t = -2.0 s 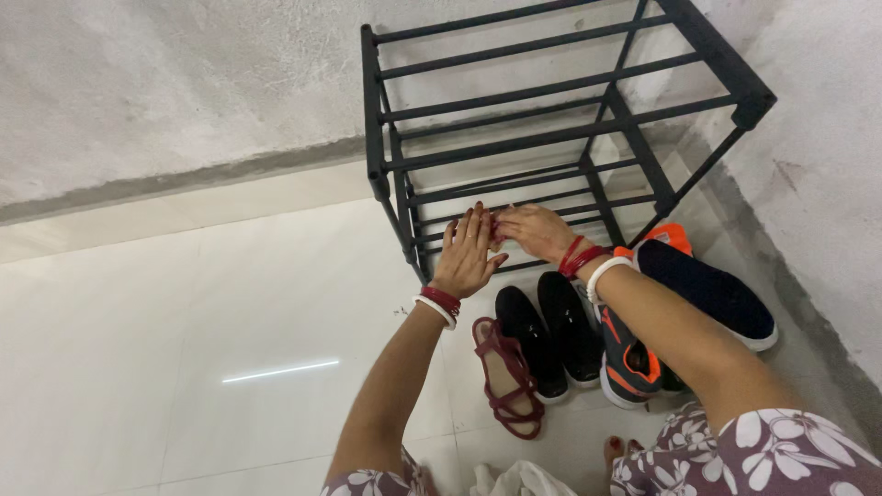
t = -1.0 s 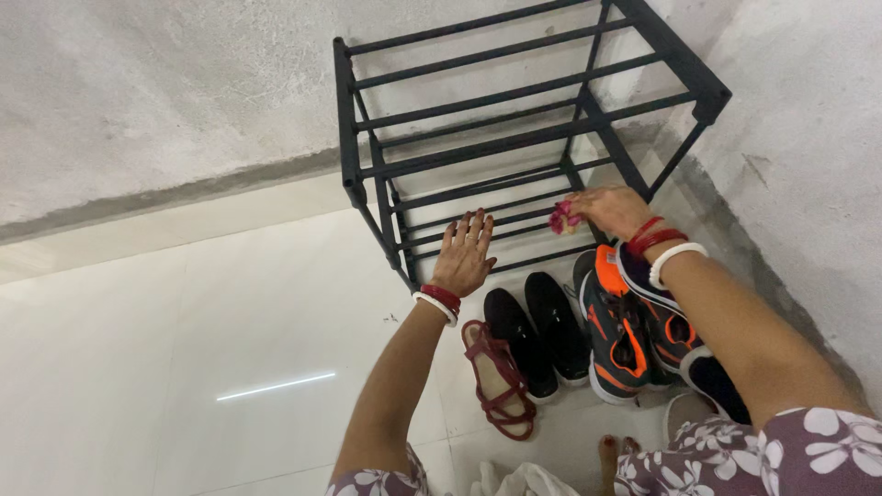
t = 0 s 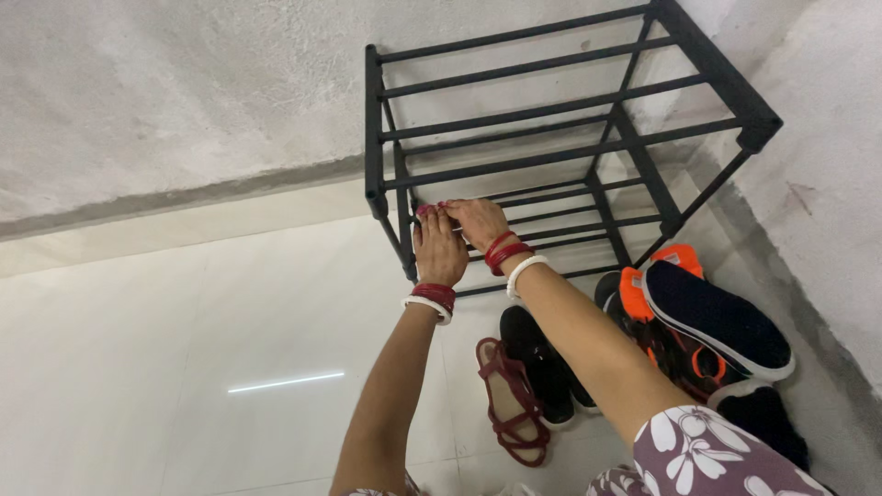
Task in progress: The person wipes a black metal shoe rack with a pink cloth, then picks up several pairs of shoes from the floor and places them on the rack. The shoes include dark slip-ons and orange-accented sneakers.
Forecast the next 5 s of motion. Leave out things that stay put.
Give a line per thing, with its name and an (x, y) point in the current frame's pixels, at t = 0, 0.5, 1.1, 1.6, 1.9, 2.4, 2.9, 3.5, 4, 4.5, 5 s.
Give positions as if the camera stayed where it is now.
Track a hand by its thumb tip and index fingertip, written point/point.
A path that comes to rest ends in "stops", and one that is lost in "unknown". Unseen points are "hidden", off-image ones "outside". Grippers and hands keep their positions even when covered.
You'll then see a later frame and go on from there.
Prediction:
pink patterned cloth: (429, 212) (537, 199) (627, 169) (635, 179) (614, 175) (485, 203) (447, 190) (401, 173) (420, 176) (555, 145) (650, 154)
left hand: (456, 237)/(438, 209) (519, 226)/(504, 198) (529, 228)/(516, 204) (538, 228)/(524, 205) (530, 229)/(514, 207) (482, 236)/(460, 213) (417, 216)/(411, 183) (413, 210)/(397, 183) (431, 216)/(417, 190) (497, 219)/(484, 198) (557, 228)/(538, 199)
right hand: (457, 217)/(443, 206) (563, 199)/(544, 188) (640, 181)/(638, 167) (631, 197)/(631, 189) (615, 185)/(612, 182) (498, 210)/(495, 200) (413, 230)/(401, 213) (415, 194)/(407, 174) (438, 188)/(434, 187) (568, 156)/(569, 159) (639, 162)/(639, 163)

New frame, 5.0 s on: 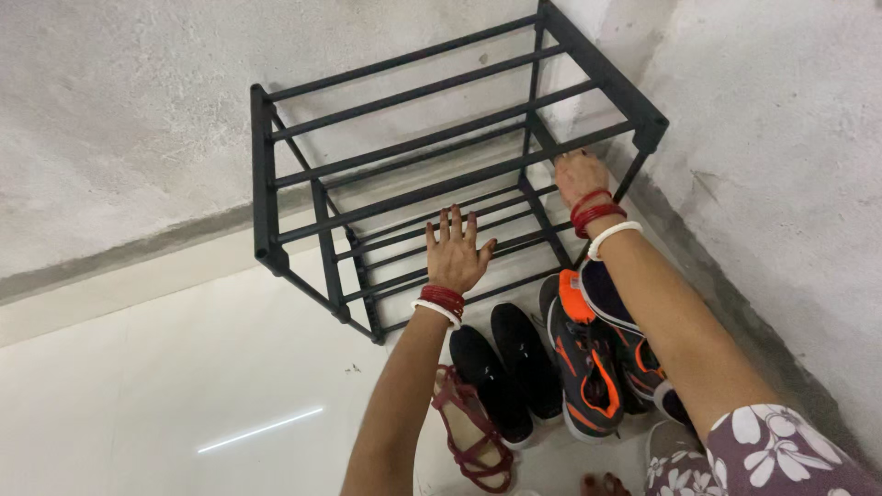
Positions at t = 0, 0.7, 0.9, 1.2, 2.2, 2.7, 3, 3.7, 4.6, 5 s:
pink patterned cloth: (572, 154) (530, 221) (447, 241) (420, 243) (345, 269) (426, 256) (442, 220) (533, 190) (365, 244) (453, 216)
left hand: (492, 241)/(470, 213) (462, 255)/(440, 226) (431, 277)/(415, 239) (392, 284)/(387, 244) (378, 238)/(369, 225) (401, 245)/(378, 230) (429, 239)/(409, 217) (434, 246)/(417, 222) (381, 266)/(357, 244) (399, 263)/(373, 243)
right hand: (563, 163)/(564, 164) (512, 247)/(513, 221) (443, 277)/(432, 248) (439, 272)/(419, 250) (360, 311)/(351, 286) (442, 277)/(423, 258) (450, 220)/(443, 214) (538, 205)/(527, 189) (378, 250)/(360, 239) (465, 229)/(450, 212)

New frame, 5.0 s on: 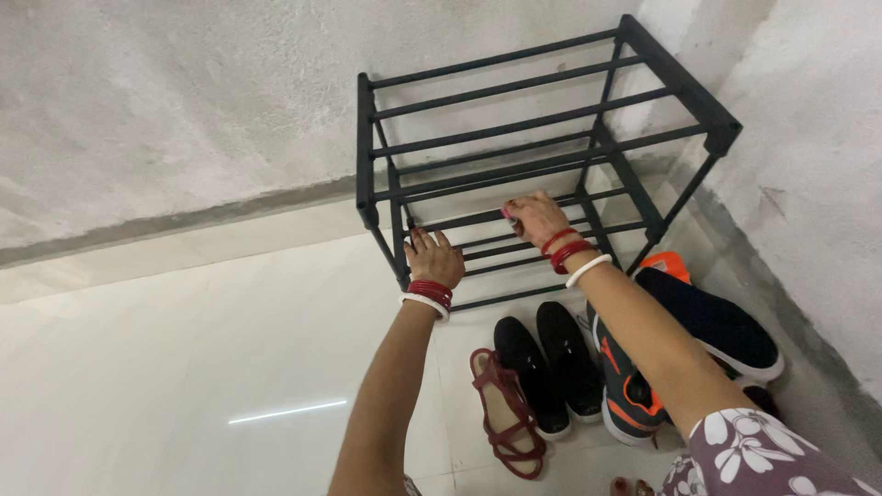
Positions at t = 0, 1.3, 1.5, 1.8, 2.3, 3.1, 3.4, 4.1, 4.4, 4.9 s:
pink patterned cloth: (511, 214) (461, 234) (423, 188) (437, 181) (564, 164) (529, 172) (467, 182) (405, 143) (491, 142) (650, 83)
left hand: (457, 250)/(435, 230) (452, 250)/(448, 219) (419, 219)/(418, 192) (438, 199)/(433, 171) (552, 181)/(549, 150) (510, 210)/(510, 166) (460, 223)/(451, 180) (420, 180)/(411, 149) (464, 174)/(458, 163) (561, 171)/(553, 148)
right hand: (521, 227)/(509, 209) (461, 256)/(448, 235) (449, 222)/(433, 200) (462, 193)/(446, 169) (590, 164)/(570, 144) (551, 170)/(536, 153) (489, 181)/(471, 164) (429, 156)/(401, 138) (514, 130)/(496, 124) (678, 74)/(674, 48)

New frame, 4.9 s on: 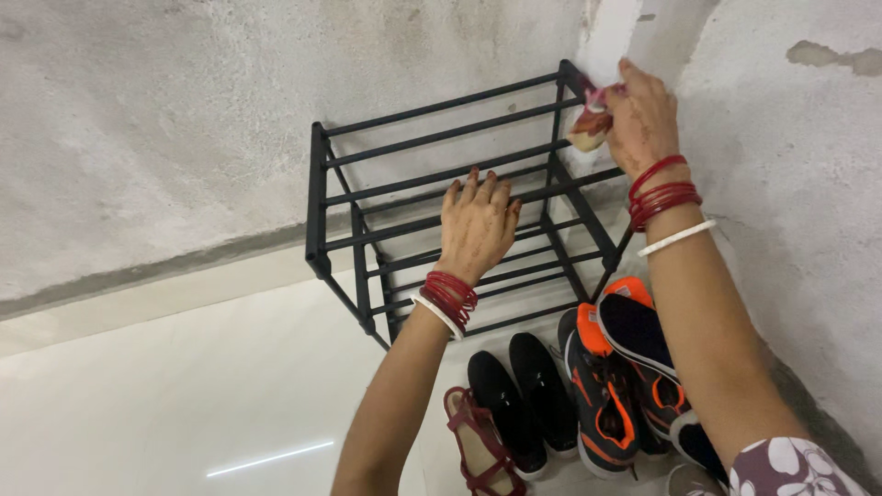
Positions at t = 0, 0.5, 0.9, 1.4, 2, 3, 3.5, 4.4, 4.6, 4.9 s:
pink patterned cloth: (591, 118) (627, 154) (647, 165) (633, 211) (566, 265) (516, 265) (470, 276) (462, 270) (420, 280) (449, 277)
left hand: (515, 203)/(507, 182) (542, 214)/(545, 175) (532, 232)/(551, 187) (496, 280)/(520, 246) (480, 334)/(490, 279) (466, 329)/(465, 272) (448, 330)/(449, 277) (432, 313)/(415, 271) (419, 304)/(397, 261) (440, 309)/(431, 266)
right hand: (615, 110)/(609, 88) (662, 159)/(632, 147) (661, 198)/(650, 161) (635, 245)/(628, 209) (553, 288)/(550, 260) (503, 292)/(500, 265) (470, 309)/(457, 282) (461, 300)/(447, 274) (428, 315)/(417, 295) (462, 301)/(443, 288)

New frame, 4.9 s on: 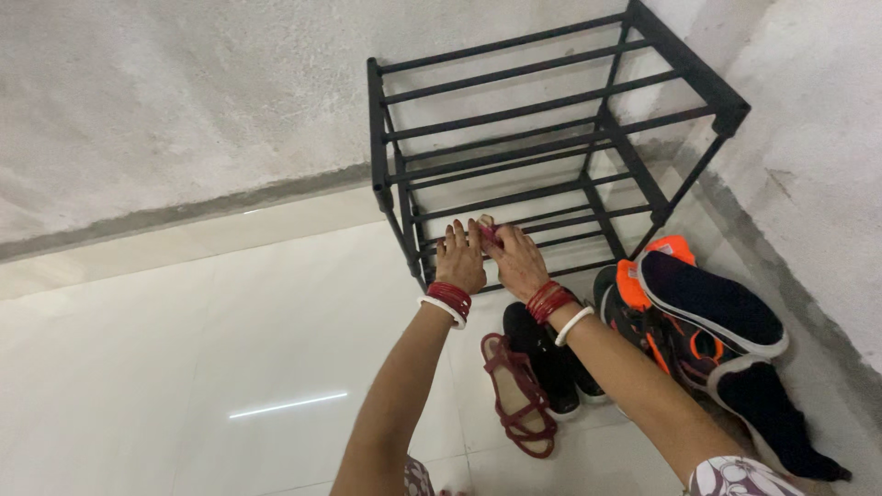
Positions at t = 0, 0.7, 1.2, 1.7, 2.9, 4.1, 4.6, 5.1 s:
pink patterned cloth: (488, 230) (630, 208) (553, 223) (632, 207) (473, 244) (499, 205) (616, 177) (565, 189)
left hand: (475, 263)/(468, 219) (537, 266)/(543, 227) (502, 276)/(513, 232) (519, 268)/(509, 228) (479, 273)/(459, 233) (486, 232)/(470, 205) (508, 224)/(491, 202) (485, 229)/(465, 206)
right hand: (499, 255)/(481, 240) (629, 234)/(621, 205) (554, 243)/(543, 218) (624, 235)/(617, 201) (492, 254)/(472, 232) (511, 218)/(482, 202) (622, 197)/(606, 170) (542, 205)/(527, 192)

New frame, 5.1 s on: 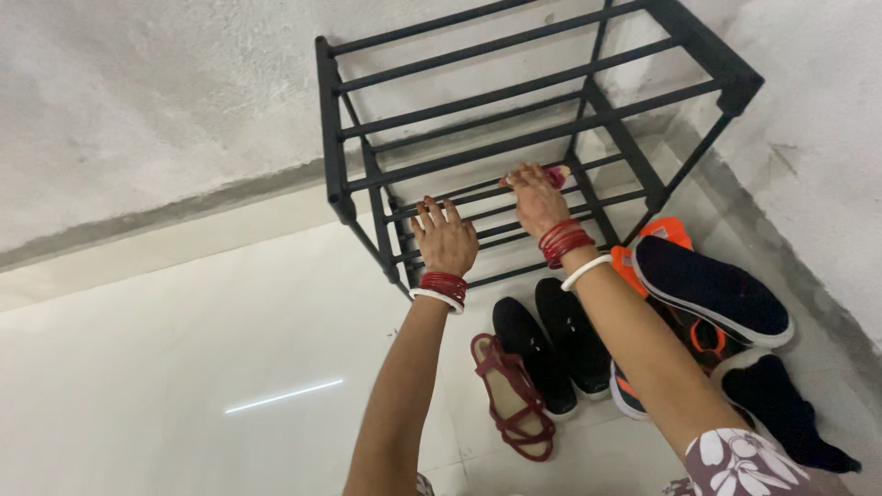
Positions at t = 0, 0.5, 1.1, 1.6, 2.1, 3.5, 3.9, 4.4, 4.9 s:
pink patterned cloth: (549, 176) (450, 203) (610, 157) (536, 202) (528, 211) (454, 221) (484, 131) (597, 105) (498, 126)
left hand: (466, 223)/(443, 199) (439, 233)/(411, 211) (489, 223)/(468, 202) (479, 231)/(456, 210) (484, 233)/(458, 209) (455, 261)/(425, 211) (479, 189)/(455, 144) (516, 198)/(516, 132) (477, 183)/(469, 136)
right hand: (525, 194)/(508, 180) (455, 230)/(434, 207) (597, 195)/(610, 164) (546, 224)/(539, 207) (534, 231)/(511, 211) (456, 251)/(442, 235) (479, 188)/(470, 166) (622, 129)/(606, 89) (495, 177)/(488, 139)

